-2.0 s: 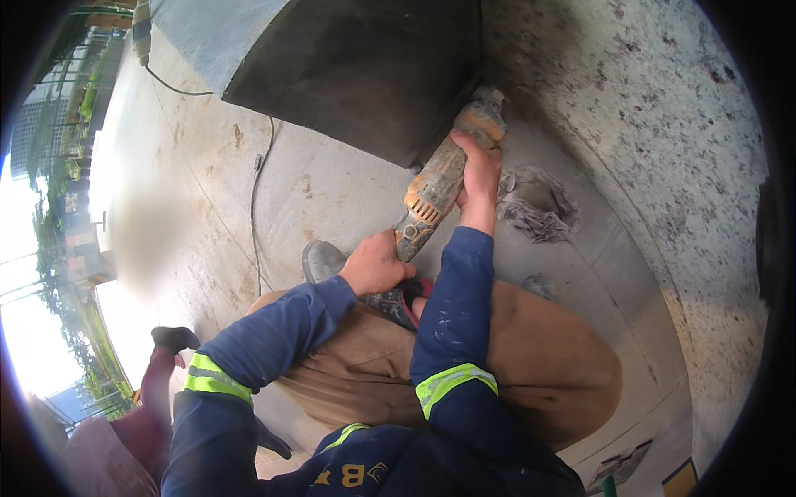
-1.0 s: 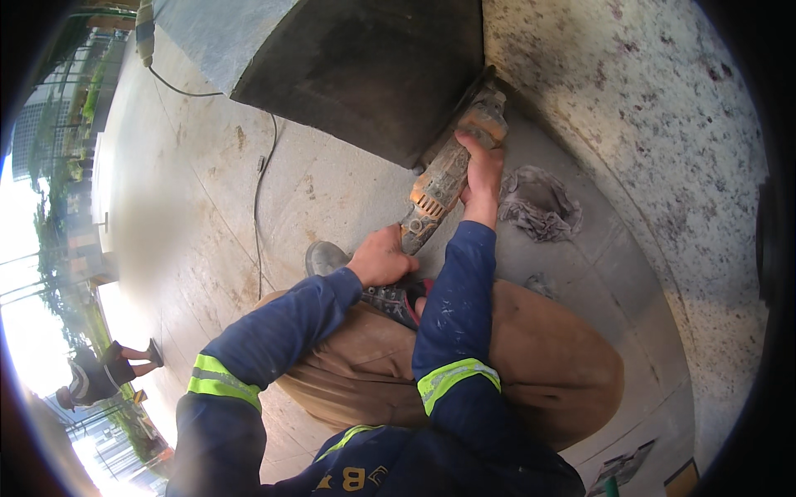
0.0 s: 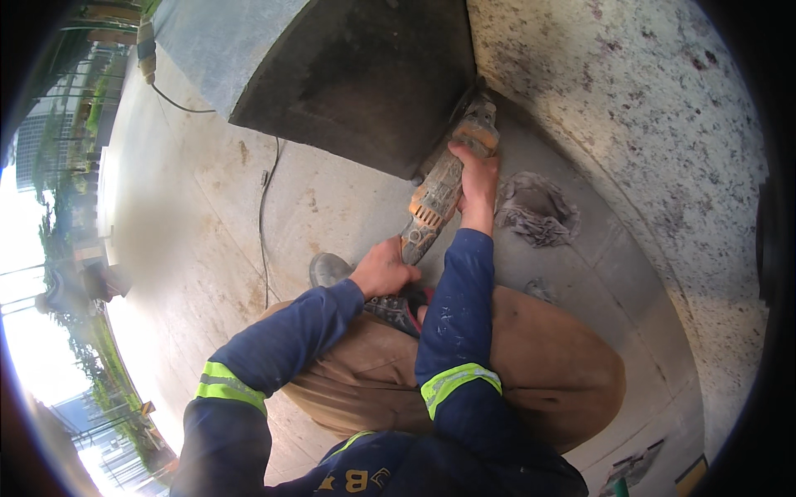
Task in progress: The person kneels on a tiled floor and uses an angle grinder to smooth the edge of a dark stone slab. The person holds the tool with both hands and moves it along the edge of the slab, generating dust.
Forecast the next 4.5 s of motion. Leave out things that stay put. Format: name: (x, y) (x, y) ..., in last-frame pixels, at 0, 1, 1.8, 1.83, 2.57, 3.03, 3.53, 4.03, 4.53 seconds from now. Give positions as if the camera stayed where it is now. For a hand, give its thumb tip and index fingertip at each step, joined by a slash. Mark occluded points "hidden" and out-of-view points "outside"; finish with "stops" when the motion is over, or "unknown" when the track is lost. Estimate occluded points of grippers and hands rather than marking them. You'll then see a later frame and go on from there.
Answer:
orange and gray angle grinder: (444, 186) (447, 213) (380, 310) (373, 315) (431, 477) (557, 423) (458, 232) (416, 210) (423, 196)
left hand: (416, 272)/(402, 255) (413, 318)/(401, 292) (308, 358)/(305, 369) (308, 357)/(304, 368) (315, 359)/(309, 370) (318, 358)/(312, 368) (251, 300)/(256, 295) (390, 284)/(361, 258) (401, 274)/(378, 245)
right hand: (454, 141)/(471, 134) (464, 162)/(457, 159) (468, 324)/(425, 252) (462, 341)/(419, 264) unknown

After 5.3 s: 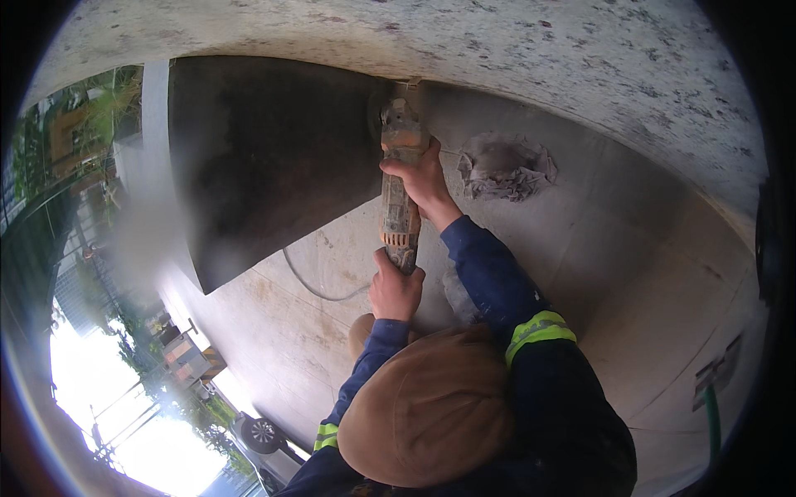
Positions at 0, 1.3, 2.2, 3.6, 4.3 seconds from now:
orange and gray angle grinder: (400, 199) (404, 195) (402, 202) (401, 222) (403, 205)
left hand: (415, 270)/(386, 254) (421, 265)/(390, 248) (418, 273)/(388, 256) (413, 289)/(386, 271) (416, 276)/(389, 257)
right hand: (385, 163)/(418, 139) (387, 158)/(419, 132) (387, 165)/(418, 141) (385, 188)/(417, 158) (388, 167)/(423, 141)

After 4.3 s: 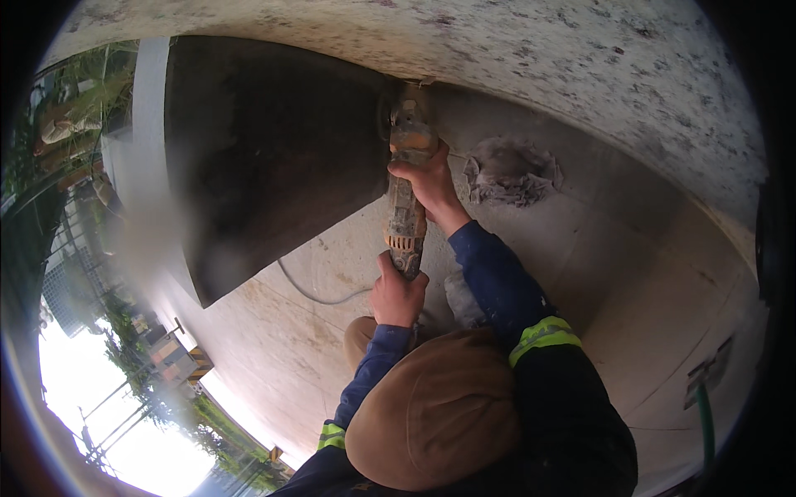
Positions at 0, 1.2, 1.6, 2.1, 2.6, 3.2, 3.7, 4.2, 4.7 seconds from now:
orange and gray angle grinder: (405, 204) (404, 198) (403, 201) (423, 214) (404, 204) (397, 214) (400, 203) (408, 200) (405, 208)
left hand: (418, 277)/(390, 258) (417, 274)/(387, 251) (419, 276)/(388, 255) (427, 292)/(399, 265) (413, 282)/(383, 255) (414, 288)/(382, 263) (413, 279)/(384, 255) (421, 277)/(391, 254) (425, 282)/(392, 259)
right hand: (392, 165)/(426, 139) (389, 160)/(423, 135) (386, 163)/(423, 133) (417, 177)/(428, 154) (392, 167)/(423, 142) (382, 175)/(418, 142) (387, 165)/(421, 139) (393, 165)/(422, 138) (387, 169)/(420, 139)

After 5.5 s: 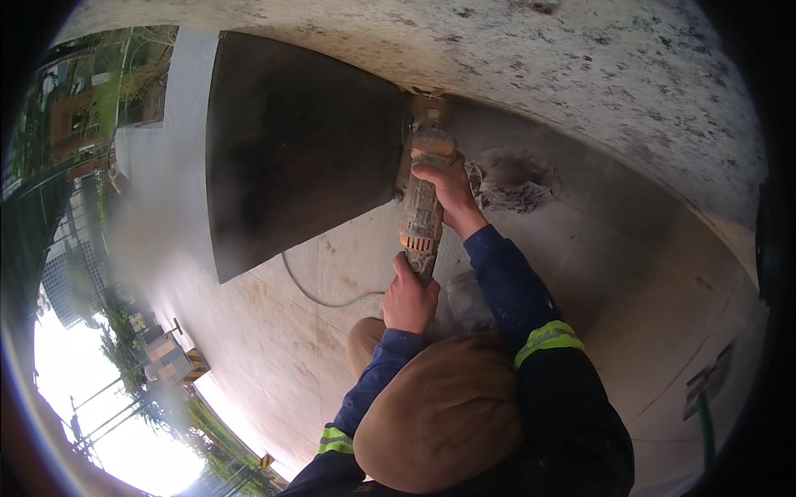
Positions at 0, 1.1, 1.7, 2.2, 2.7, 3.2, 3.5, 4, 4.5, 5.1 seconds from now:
orange and gray angle grinder: (423, 205) (417, 256) (418, 251) (407, 258) stops
left hand: (428, 284)/(400, 256) (413, 322)/(384, 301) (422, 315)/(397, 289) unknown
right hand: (415, 170)/(427, 147) (414, 228)/(418, 210) (416, 219)/(417, 208) (398, 228)/(421, 204) stops

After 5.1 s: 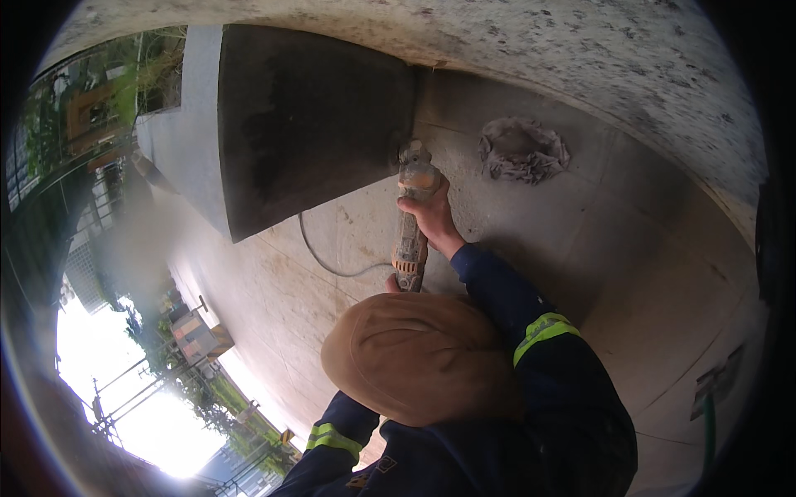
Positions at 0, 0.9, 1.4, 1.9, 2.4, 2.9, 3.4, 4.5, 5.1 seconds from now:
right hand: (401, 201)/(429, 175) (395, 208)/(425, 180) (397, 205)/(426, 177) (394, 203)/(425, 174) (393, 209)/(425, 179) (397, 205)/(427, 178) (399, 205)/(429, 176) (398, 196)/(429, 171) (405, 184)/(434, 163)

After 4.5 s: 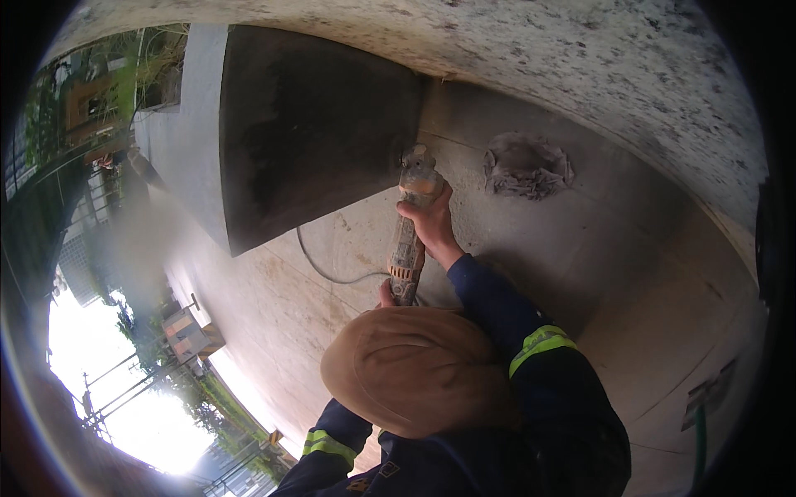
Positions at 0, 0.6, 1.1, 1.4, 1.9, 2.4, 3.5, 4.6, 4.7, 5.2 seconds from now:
left hand: (409, 298)/(389, 282) (411, 294)/(389, 273) (410, 297)/(390, 272) (414, 302)/(387, 288) (417, 296)/(391, 283) (374, 297)/(354, 279) (239, 159)/(191, 143) stops

